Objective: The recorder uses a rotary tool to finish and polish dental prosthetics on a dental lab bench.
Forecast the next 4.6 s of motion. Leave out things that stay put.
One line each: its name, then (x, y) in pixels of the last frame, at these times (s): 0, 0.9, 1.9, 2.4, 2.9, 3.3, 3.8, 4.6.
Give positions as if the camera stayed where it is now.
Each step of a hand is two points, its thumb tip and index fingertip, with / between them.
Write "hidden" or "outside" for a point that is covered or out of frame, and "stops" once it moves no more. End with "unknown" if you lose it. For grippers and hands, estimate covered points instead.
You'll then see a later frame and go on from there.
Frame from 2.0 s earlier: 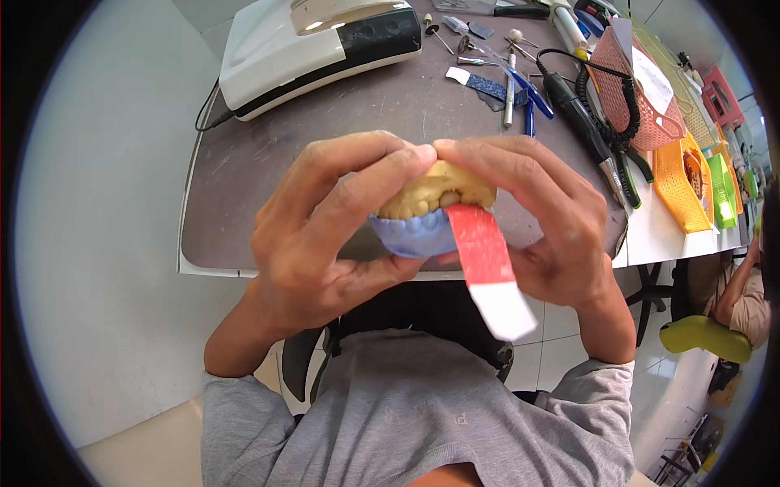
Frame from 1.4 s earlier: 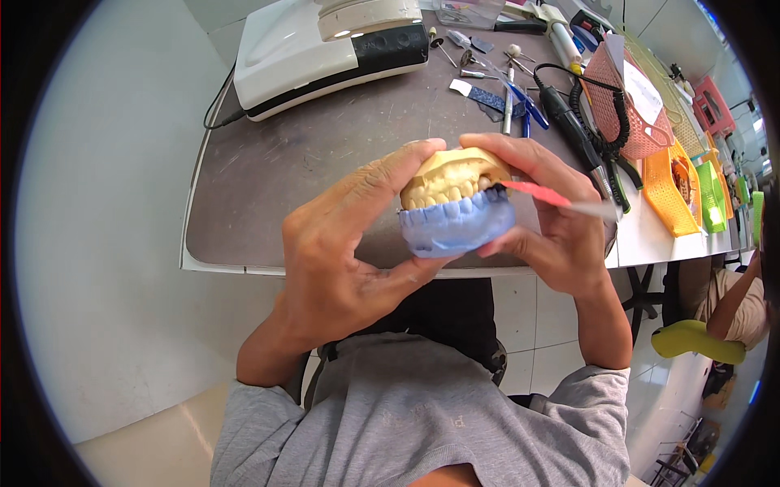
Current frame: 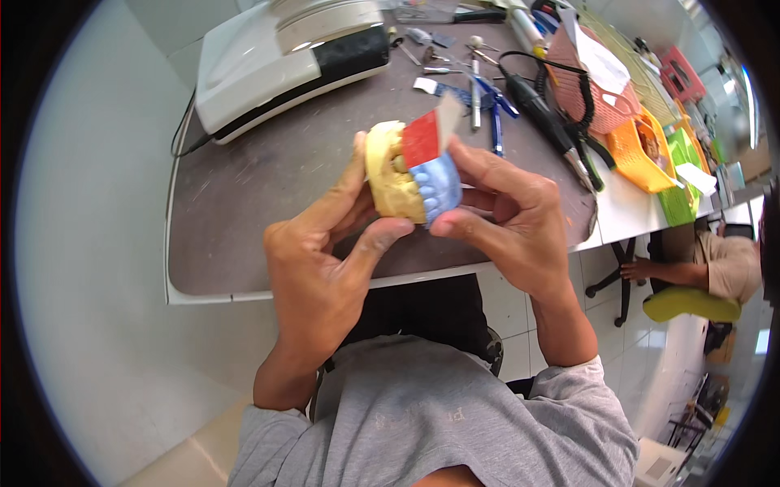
yellow dental cast: (390, 177) (383, 161) (318, 176) (331, 171) (360, 147) (311, 173) (319, 206) (316, 173)
blue dental cast: (439, 186) (413, 157) (431, 137) (431, 137) (431, 137) (431, 137) (471, 110) (429, 103)
red and blue articulating paper strip: (429, 134) (396, 94) (362, 132) (362, 132) (362, 132) (370, 125) (420, 99) (404, 78)
black rotary handpiece: (546, 124) (546, 124) (534, 109) (541, 120) (621, 73) (527, 111) (559, 109) (543, 98)
small dental crown: (400, 163) hidden (328, 158) (344, 151) (374, 130) (326, 154) stops
left hand: (407, 217)/(362, 138) (392, 190)/(358, 124) (298, 174)/(315, 142) (324, 159)/(332, 145) (352, 139)/(355, 130) (325, 160)/(320, 120) (386, 111)/(394, 80) (331, 165)/(339, 133)
right hand: (432, 223)/(443, 125) (432, 195)/(431, 115) (548, 125)/(572, 123) (542, 149)/(580, 148) (631, 56)/(589, 75) (443, 87)/(458, 74) (486, 81)/(495, 60) (463, 69)/(478, 59)

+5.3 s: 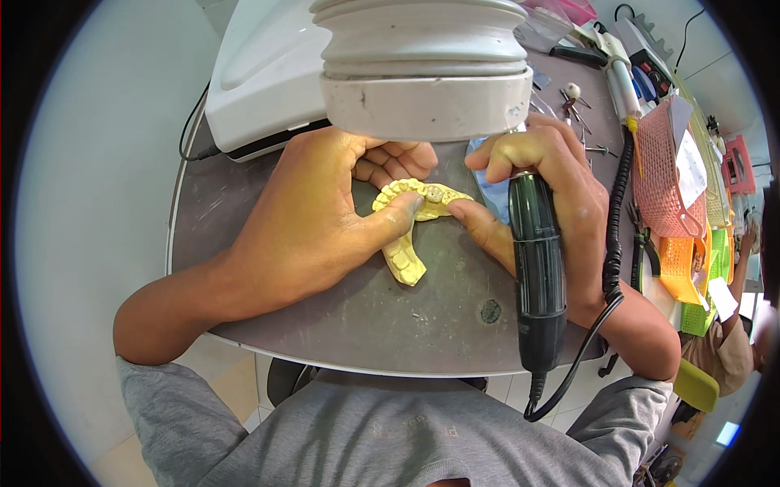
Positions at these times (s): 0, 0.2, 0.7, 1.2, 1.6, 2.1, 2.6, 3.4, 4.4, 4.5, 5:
yellow dental cast: (408, 205) (404, 207) (408, 205) (407, 203) (404, 223) stops
black rotary handpiece: (537, 262) (531, 268) (522, 276) (517, 275) (555, 267) (603, 284) (571, 306) (570, 312) (558, 308) stops
left hand: (410, 204)/(415, 171) (410, 207)/(419, 177) (417, 211)/(424, 198) (410, 208)/(422, 196) (438, 204)/(439, 175) (435, 174)/(442, 137) (432, 180)/(445, 152) (423, 175)/(443, 150) (417, 172)/(440, 139) stops
right hand: (473, 203)/(506, 170) (469, 216)/(494, 185) (468, 217)/(490, 193) (465, 216)/(487, 194) (475, 202)/(513, 171) (507, 206)/(517, 149) (477, 229)/(513, 178) (479, 232)/(503, 184) (468, 234)/(492, 185) stops

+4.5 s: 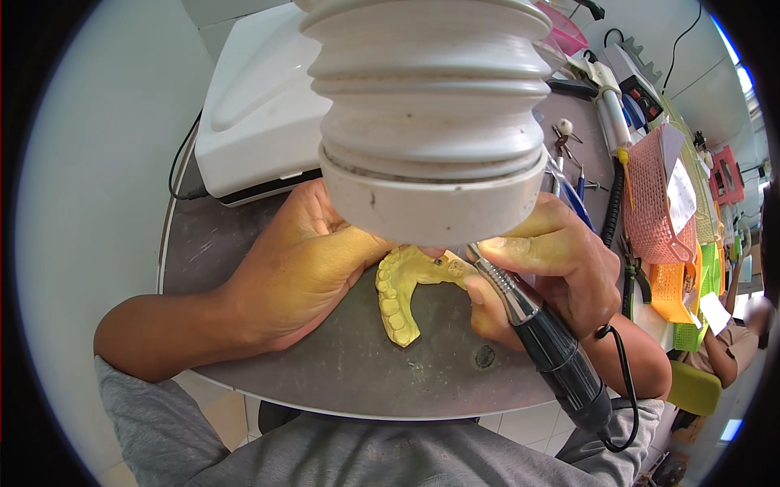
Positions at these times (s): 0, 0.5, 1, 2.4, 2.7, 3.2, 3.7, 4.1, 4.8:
right hand: (464, 282)/(488, 237) (464, 282)/(487, 238) (460, 284)/(485, 237) (462, 282)/(487, 234) (464, 281)/(488, 234) (469, 281)/(491, 238) (465, 286)/(487, 241) (467, 282)/(487, 238) (478, 279)/(511, 235)

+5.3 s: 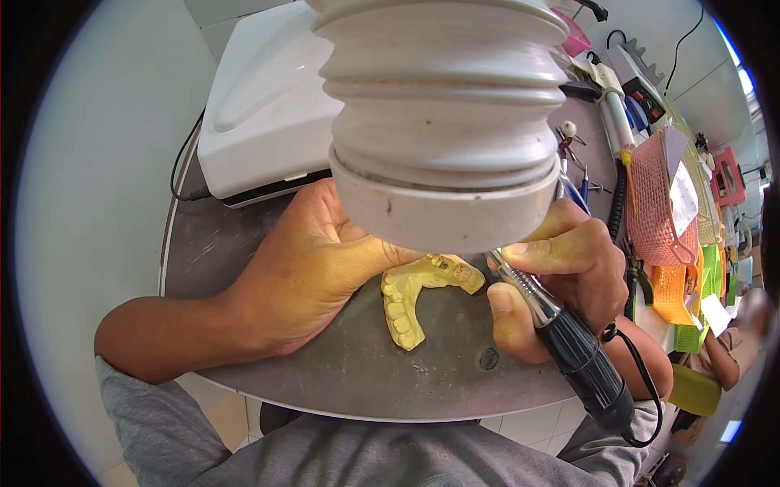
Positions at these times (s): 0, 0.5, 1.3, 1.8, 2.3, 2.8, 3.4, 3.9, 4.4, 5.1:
left hand: (430, 237)/(439, 194) (432, 236)/(438, 200) (431, 231)/(439, 204) (428, 232)/(439, 199) (424, 227)/(437, 192) (425, 215)/(443, 199) (423, 218)/(443, 190) stops
right hand: (489, 295)/(512, 248) (484, 295)/(506, 250) (482, 291)/(500, 248) (482, 290)/(501, 246) (488, 292)/(512, 240) (483, 289)/(511, 248) (478, 295)/(507, 249) (474, 295)/(498, 251) (475, 296)/(499, 250) (476, 301)/(493, 252)

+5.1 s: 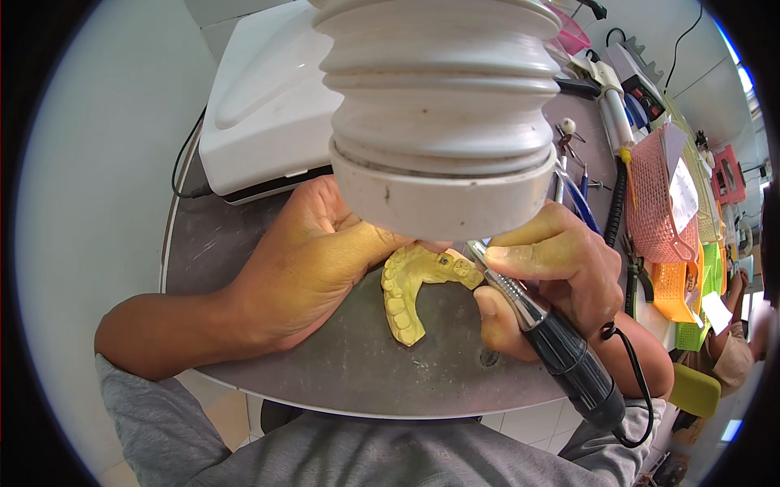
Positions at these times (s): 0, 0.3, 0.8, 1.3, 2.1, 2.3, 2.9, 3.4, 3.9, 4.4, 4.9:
left hand: (425, 219)/(442, 197) (422, 218)/(442, 199) (420, 216)/(441, 197) (424, 217)/(444, 197) (423, 218)/(440, 190) (430, 222)/(446, 188) (429, 232)/(437, 197) stops
right hand: (477, 295)/(493, 246) (481, 295)/(497, 247) (476, 295)/(492, 248) (481, 292)/(497, 246) (487, 284)/(503, 238) (490, 286)/(508, 242) (482, 296)/(500, 250) (473, 303)/(491, 253) (476, 298)/(492, 250) stops

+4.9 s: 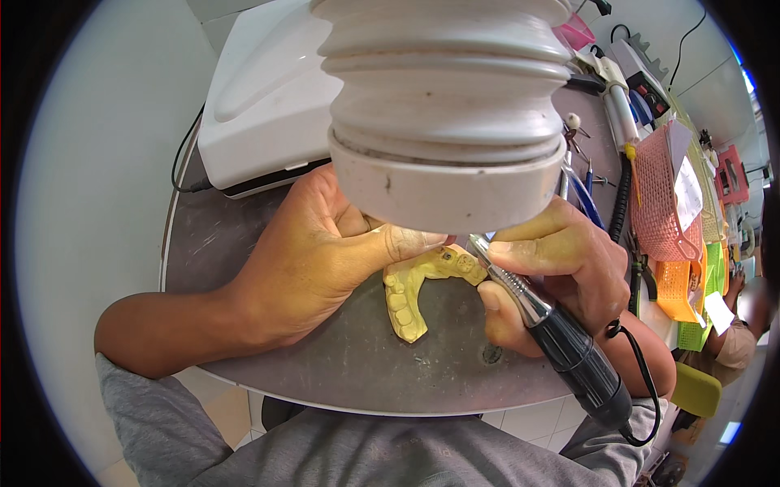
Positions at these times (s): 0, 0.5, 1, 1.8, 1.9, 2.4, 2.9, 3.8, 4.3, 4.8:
black rotary handpiece: (572, 351) (570, 348) (570, 349) (578, 346) (576, 346) (577, 348) (575, 351) (574, 350) (569, 352) (542, 349)
left hand: (433, 226)/(442, 194) (431, 230)/(438, 194) (431, 227)/(440, 192) (428, 221)/(444, 190) (428, 221)/(443, 191) (427, 226)/(441, 188) (430, 239)/(439, 201) (435, 238)/(439, 200) (428, 228)/(434, 187) (400, 210)/(393, 179)
right hand: (481, 288)/(498, 243) (481, 287)/(498, 240) (482, 288)/(497, 238) (491, 282)/(501, 235) (487, 281)/(498, 234) (486, 285)/(505, 238) (481, 298)/(500, 248) (479, 298)/(498, 248) (473, 305)/(494, 255) (457, 290)/(485, 256)

